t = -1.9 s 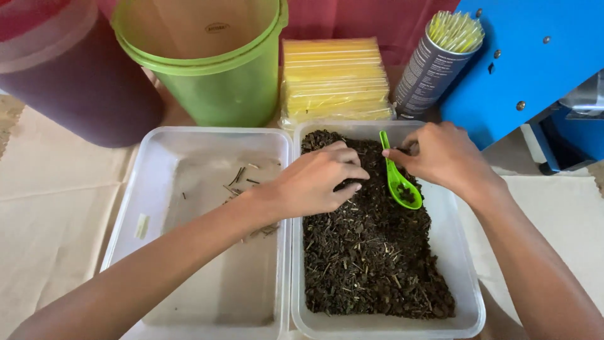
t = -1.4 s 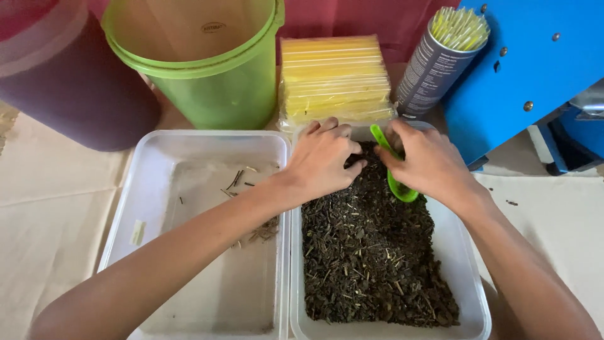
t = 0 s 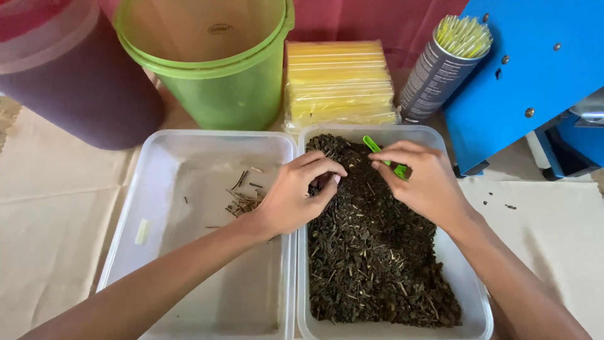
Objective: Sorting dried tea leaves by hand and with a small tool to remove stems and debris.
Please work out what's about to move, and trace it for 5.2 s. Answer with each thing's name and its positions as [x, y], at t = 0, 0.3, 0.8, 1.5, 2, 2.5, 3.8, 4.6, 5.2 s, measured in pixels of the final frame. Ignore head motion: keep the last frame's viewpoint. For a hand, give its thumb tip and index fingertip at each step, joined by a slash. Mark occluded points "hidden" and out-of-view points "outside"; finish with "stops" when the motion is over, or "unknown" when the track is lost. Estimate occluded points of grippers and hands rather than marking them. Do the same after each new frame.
small green plastic scoop: [398, 169] [398, 169] [398, 169] [398, 169] [398, 169] [398, 169] [398, 169] [398, 169] [403, 188]
left hand: [335, 175]/[345, 175] [332, 177]/[343, 178] [342, 186]/[348, 179] [346, 191]/[350, 188] [343, 190]/[347, 189] [343, 189]/[352, 187] [250, 220]/[250, 218] [301, 208]/[301, 206] [372, 185]/[365, 192]
right hand: [379, 164]/[369, 159] [365, 192]/[375, 188] [367, 178]/[362, 176] [366, 193]/[357, 189] [365, 175]/[366, 160] [359, 197]/[351, 193] [269, 220]/[266, 220] [354, 171]/[371, 177] [377, 175]/[380, 165]

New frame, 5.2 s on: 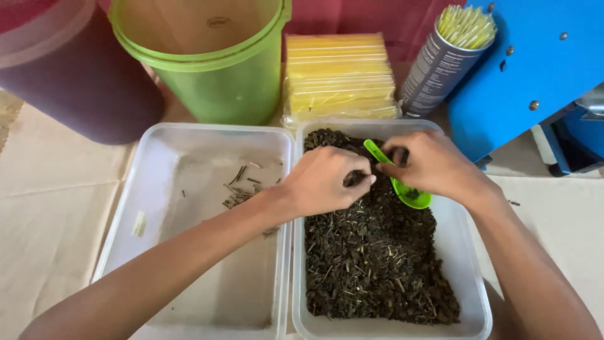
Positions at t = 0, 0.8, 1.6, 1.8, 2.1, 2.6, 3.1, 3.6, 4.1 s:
small green plastic scoop: [399, 182] [354, 257] [347, 294] [343, 286] [351, 254] [374, 303] [343, 258] [368, 211] [387, 178]
left hand: [370, 180]/[363, 186] [353, 152]/[357, 159] [356, 154]/[356, 164] [354, 153]/[354, 161] [355, 152]/[356, 160] [356, 153]/[355, 160] [355, 150]/[355, 164] [356, 153]/[356, 160] [355, 155]/[355, 162]
right hand: [376, 169]/[379, 159] [359, 275]/[340, 270] [350, 298]/[382, 299] [353, 293]/[367, 294] [363, 265]/[363, 266] [379, 307]/[387, 312] [350, 256]/[356, 263] [379, 218]/[378, 224] [392, 185]/[386, 177]

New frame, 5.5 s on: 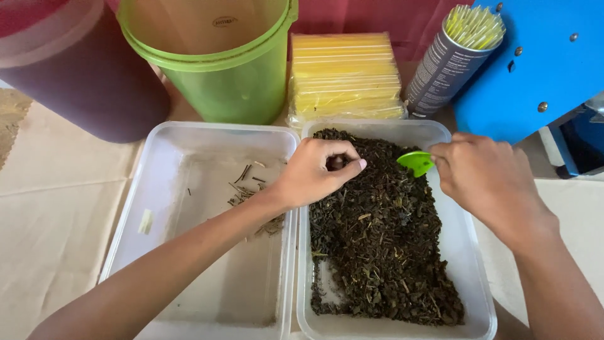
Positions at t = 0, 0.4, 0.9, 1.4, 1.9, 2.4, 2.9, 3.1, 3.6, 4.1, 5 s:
small green plastic scoop: [423, 161] [424, 173] [420, 166] [428, 150] stops
left hand: [363, 162]/[364, 171] [363, 163]/[365, 171] [364, 166]/[362, 176] [365, 167]/[363, 177] [364, 165]/[361, 178] [365, 163]/[362, 176] [363, 174]/[366, 171] [366, 170]/[368, 167] [365, 168]/[367, 167] [366, 162]/[370, 159] [300, 187]/[293, 191]
right hand: [441, 161]/[429, 154] [442, 174]/[427, 168] [405, 164]/[408, 146] [378, 172]/[369, 168] [378, 165]/[367, 163] [376, 172]/[369, 174] [381, 164]/[374, 160] [379, 164]/[372, 159] [381, 168]/[368, 163] [384, 165]/[375, 161] [306, 199]/[301, 195]

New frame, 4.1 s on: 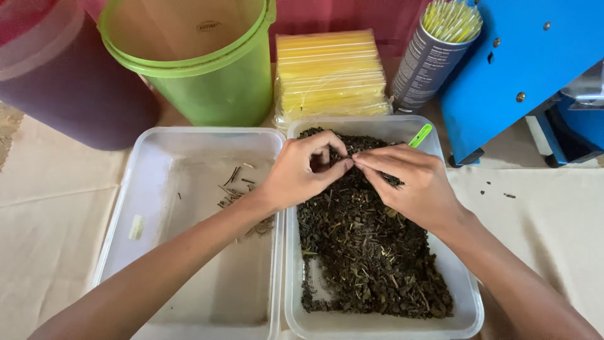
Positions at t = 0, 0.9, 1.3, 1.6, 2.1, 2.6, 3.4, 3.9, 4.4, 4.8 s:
small green plastic scoop: [414, 143] [414, 143] [414, 143] [414, 143] [414, 143] [414, 143] [414, 143] [414, 143] [399, 153] [383, 154]
left hand: [346, 160]/[350, 157] [280, 188]/[275, 192] [254, 214]/[253, 198] [326, 232]/[313, 237] [320, 190]/[296, 211] [340, 155]/[316, 178] [326, 140]/[323, 157] [327, 142]/[326, 154] stops
right hand: [364, 162]/[354, 159] [286, 199]/[282, 195] [288, 190]/[287, 174] [362, 134]/[358, 124] [363, 118]/[356, 120] [335, 151]/[326, 138] [340, 134]/[364, 156] [387, 125]/[381, 103] [404, 159]/[406, 138] [366, 172]/[365, 172]

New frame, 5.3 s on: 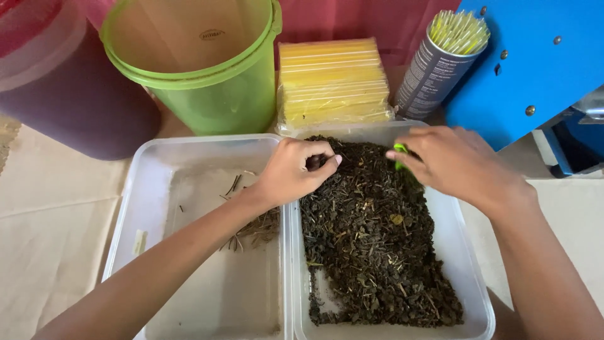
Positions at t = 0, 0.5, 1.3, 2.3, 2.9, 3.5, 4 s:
small green plastic scoop: [401, 157] [395, 189] [395, 150] [417, 226] [404, 229] [399, 208] [392, 203]
right hand: [389, 160]/[412, 168] [378, 187]/[398, 201] [385, 143]/[392, 141] [390, 215]/[428, 211] [386, 214]/[386, 216] [385, 186]/[385, 188] [378, 183]/[377, 183]

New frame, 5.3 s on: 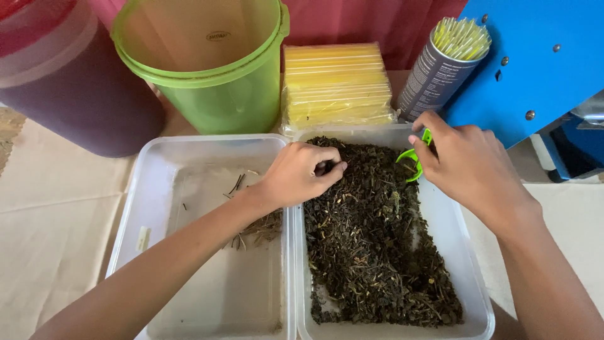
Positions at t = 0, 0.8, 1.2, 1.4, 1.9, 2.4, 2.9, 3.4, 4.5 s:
small green plastic scoop: [414, 155] [407, 156] [409, 163] [409, 168] [407, 225] [392, 195] [389, 176] [386, 173] [412, 182]
left hand: [344, 166]/[337, 177] [344, 164]/[340, 174] [344, 164]/[341, 175] [345, 162]/[340, 174] [343, 164]/[340, 172] [342, 164]/[334, 175] [343, 165]/[338, 167] [342, 152]/[330, 171] [344, 155]/[334, 172]
right hand: [414, 142]/[420, 135] [405, 151]/[419, 149] [414, 154]/[426, 162] [414, 165]/[423, 172] [394, 213]/[402, 227] [384, 182]/[382, 193] [383, 172]/[374, 171] [379, 170]/[371, 157] [413, 167]/[423, 153]

